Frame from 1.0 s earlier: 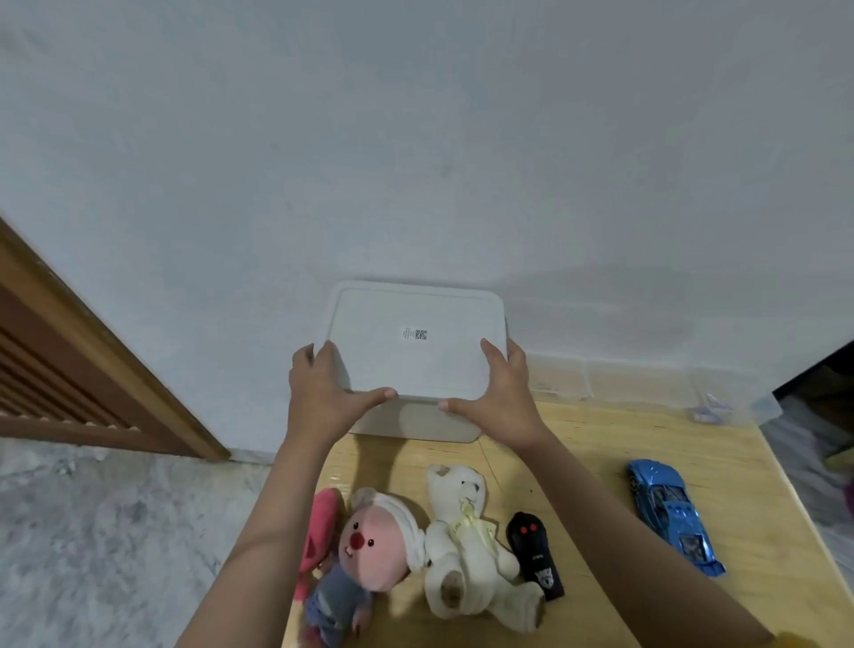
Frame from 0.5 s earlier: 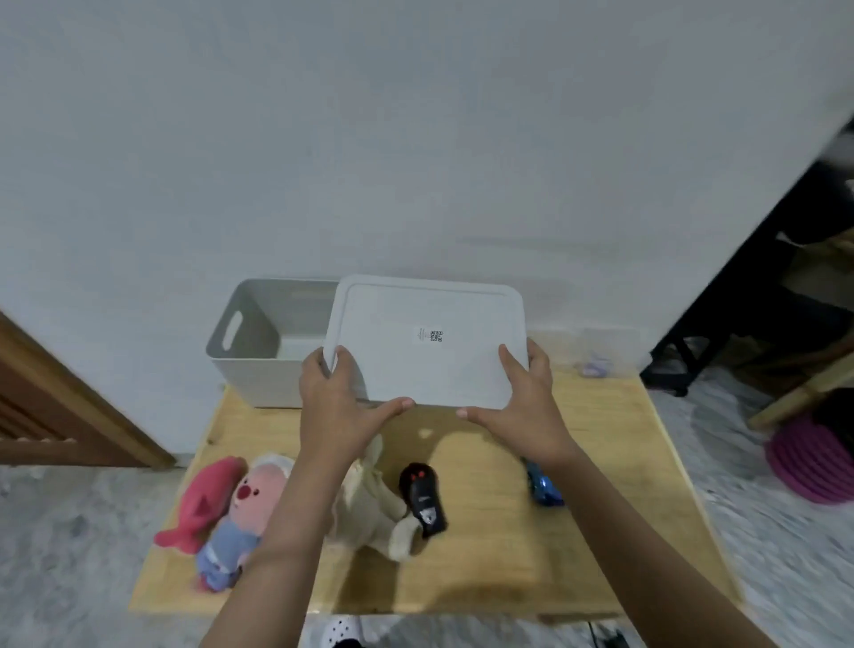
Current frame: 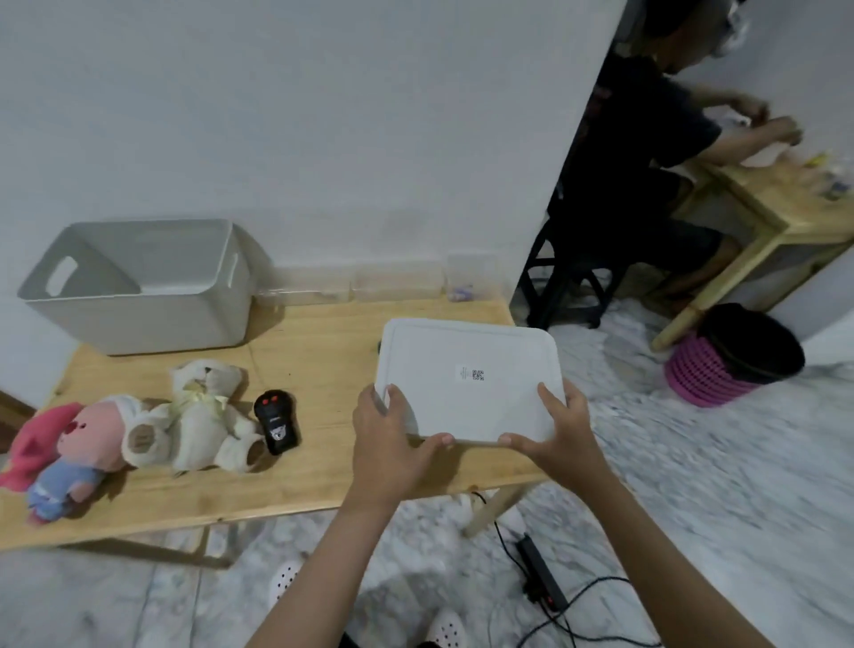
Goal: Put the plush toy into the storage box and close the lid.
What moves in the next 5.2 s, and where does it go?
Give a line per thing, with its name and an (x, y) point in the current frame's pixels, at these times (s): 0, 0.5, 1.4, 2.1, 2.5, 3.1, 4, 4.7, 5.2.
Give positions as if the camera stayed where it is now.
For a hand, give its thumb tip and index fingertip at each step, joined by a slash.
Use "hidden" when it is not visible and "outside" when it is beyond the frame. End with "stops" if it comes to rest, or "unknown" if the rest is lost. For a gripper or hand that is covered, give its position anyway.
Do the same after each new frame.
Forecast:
white rectangular box lid: (468, 379) (508, 432) (508, 421) stops
pink plush doll in blue outfit: (83, 454) (83, 454) (83, 454) (86, 450) (97, 456) (98, 448) (85, 240) (156, 290) (151, 286)
white teddy bear: (199, 422) (199, 422) (199, 422) (207, 425) (211, 426) (205, 428) (154, 223) (195, 285) (199, 269)
left hand: (451, 429)/(391, 381) (498, 476)/(442, 428) (369, 424)/(338, 392) (88, 446)/(106, 387) (94, 467)/(146, 395) (110, 446)/(128, 382) (104, 223)/(77, 195) (157, 289)/(153, 267) (54, 335)/(56, 317)
right hand: (497, 442)/(540, 383) (537, 482)/(572, 431) (397, 429)/(420, 382) (184, 380)/(215, 350) (184, 393)/(213, 360) (181, 394)/(210, 357) (138, 188)/(164, 152) (185, 265)/(199, 237) (216, 336)/(236, 309)

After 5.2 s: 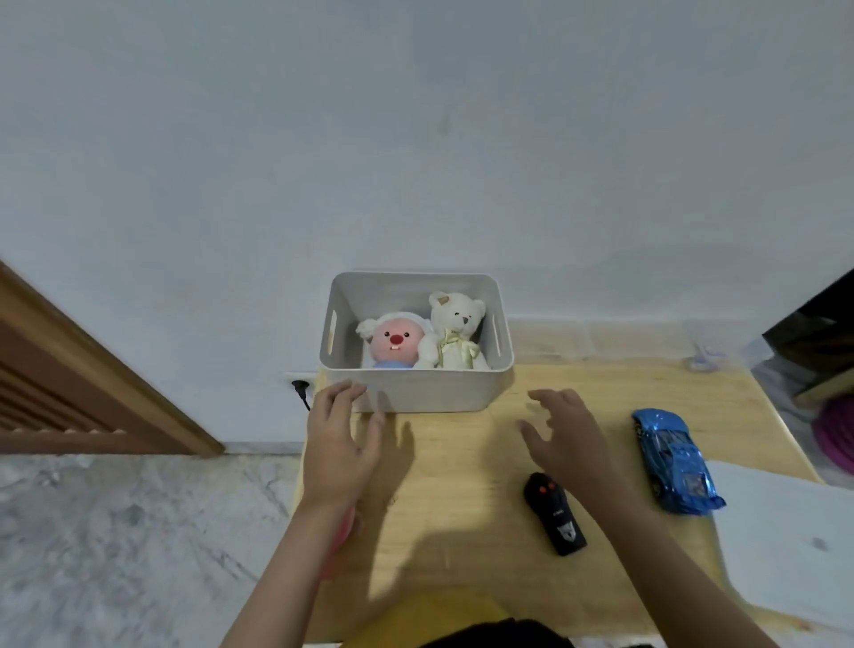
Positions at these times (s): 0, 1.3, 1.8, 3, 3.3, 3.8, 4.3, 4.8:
white rectangular box lid: (803, 540) (803, 540) (803, 540) (803, 540) (803, 540) (792, 536) (710, 405) (453, 317)
bright pink plush fish: (343, 534) (364, 294) (379, 326) (366, 341) (366, 341) (366, 341) (366, 341) hidden
black remote control: (554, 512) (490, 327) (450, 351) (470, 353) (470, 353) (470, 353) (470, 353) hidden
left hand: (376, 415)/(363, 388) (387, 301)/(361, 281) (386, 324)/(369, 323) (590, 463)/(564, 420) (768, 546)/(738, 516) (800, 573)/(749, 518) (717, 458)/(671, 419) (422, 348)/(386, 335)
right hand: (519, 421)/(530, 388) (478, 343)/(485, 295) (451, 356)/(447, 334) (659, 491)/(665, 454) (847, 561)/outside outside (806, 449)/(829, 407) (508, 336)/(533, 303)

